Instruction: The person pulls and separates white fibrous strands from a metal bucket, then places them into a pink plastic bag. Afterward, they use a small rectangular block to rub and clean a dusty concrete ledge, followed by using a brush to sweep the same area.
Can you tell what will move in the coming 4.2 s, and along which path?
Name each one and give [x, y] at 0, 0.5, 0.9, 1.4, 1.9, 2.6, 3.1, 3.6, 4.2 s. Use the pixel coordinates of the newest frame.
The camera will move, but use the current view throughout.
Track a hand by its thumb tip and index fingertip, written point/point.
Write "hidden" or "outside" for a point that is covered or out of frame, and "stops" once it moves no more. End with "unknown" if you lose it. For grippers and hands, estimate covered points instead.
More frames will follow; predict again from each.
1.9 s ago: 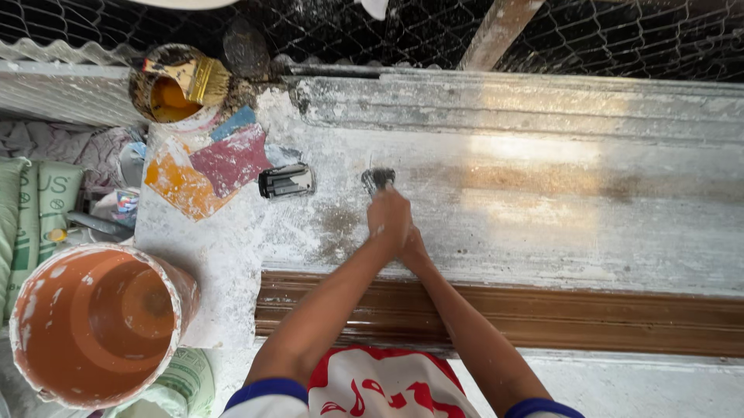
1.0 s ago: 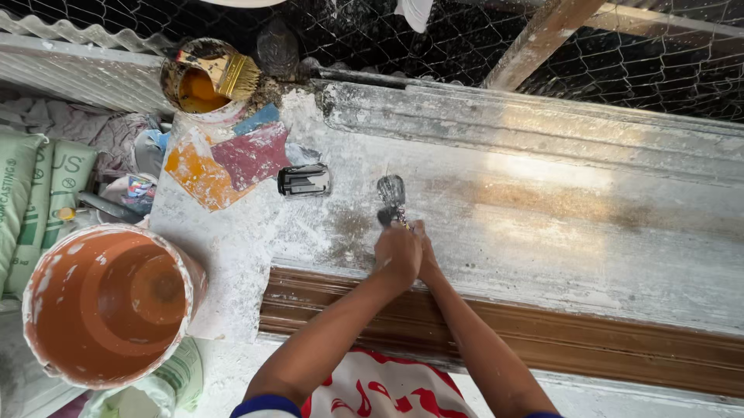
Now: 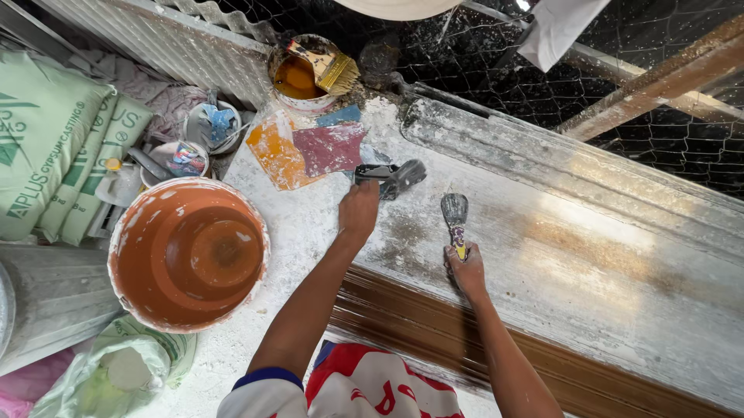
black putty knife with blue-marked handle: [395, 183] [337, 122] [398, 194] [362, 223] [381, 204] [473, 229] stops
putty knife with yellow-marked handle: [457, 228] [457, 227] [444, 223] [427, 220] [446, 227] [455, 215] [450, 212] [459, 214] [471, 216]
black rectangular plastic scraper: [373, 178] [323, 120] [327, 129] stops
orange plastic sheet: [278, 152] [278, 152] [278, 152] [278, 152] [278, 152] [278, 152] [281, 148] [268, 119] [367, 207]
left hand: [368, 193]/[370, 189] [314, 131]/[316, 123] [397, 209]/[383, 211] [359, 237]/[348, 226] [380, 225]/[378, 194] [324, 176]/[285, 175] [293, 164]/[280, 178] [276, 125]/[264, 128] [349, 214]/[342, 210]
right hand: [448, 246]/[456, 247] [448, 246]/[456, 249] [438, 243]/[443, 245] [422, 241]/[427, 240] [440, 247]/[449, 248] [436, 233]/[446, 232] [441, 234]/[453, 232] [444, 232]/[455, 229] [456, 234]/[463, 234]

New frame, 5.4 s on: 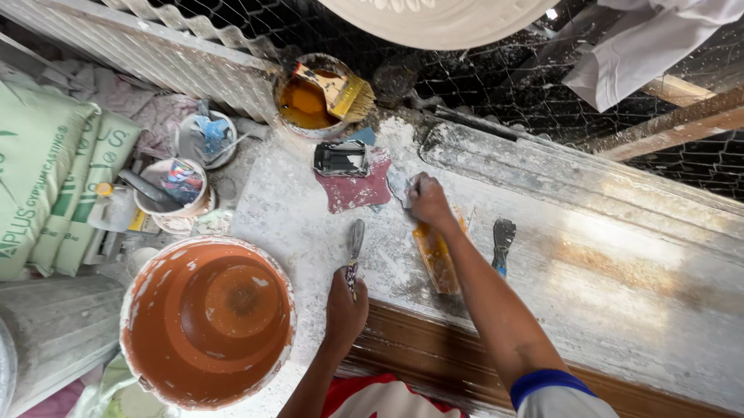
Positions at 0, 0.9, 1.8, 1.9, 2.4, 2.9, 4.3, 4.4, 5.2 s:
putty knife with yellow-marked handle: [353, 259] [389, 259] [395, 260] [395, 266] [393, 264] [395, 272] [399, 263] [397, 267] [402, 257]
small gray-blue plastic sheet: [401, 186] [398, 243] [401, 244] [400, 246] [399, 243] [397, 250] [423, 242] [420, 241] [417, 234]
left hand: [361, 279]/[350, 269] [398, 292]/[391, 272] [401, 271]/[395, 280] [401, 284]/[396, 258] [401, 284]/[393, 257] [408, 280]/[398, 254] [389, 306]/[399, 274] [386, 305]/[396, 276] [407, 276]/[402, 264]
right hand: [416, 193]/[412, 192] [406, 289]/[399, 272] [396, 299]/[396, 272] [396, 298]/[397, 271] [395, 291]/[396, 267] [400, 291]/[393, 270] [412, 284]/[410, 265] [414, 288]/[409, 267] [420, 279]/[413, 261]

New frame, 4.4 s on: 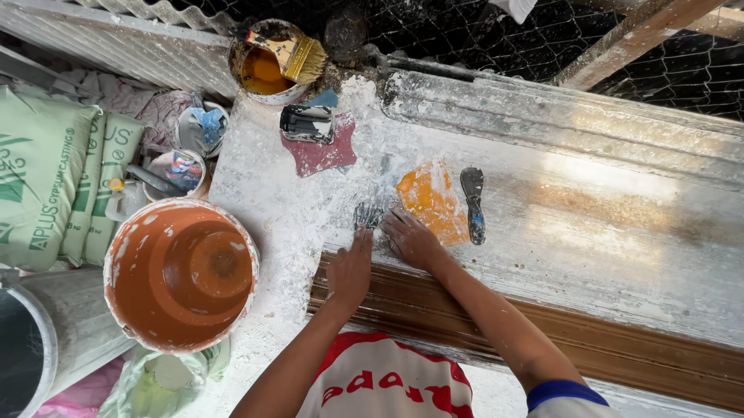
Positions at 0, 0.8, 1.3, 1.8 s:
putty knife with yellow-marked handle: [366, 222] [374, 213] [381, 191] [383, 175]
small gray-blue plastic sheet: [384, 194] [380, 187] [381, 179] [393, 232]
left hand: [358, 259]/[366, 231] [379, 232]/[375, 220] [389, 205]/[383, 205] [385, 199]/[385, 195]

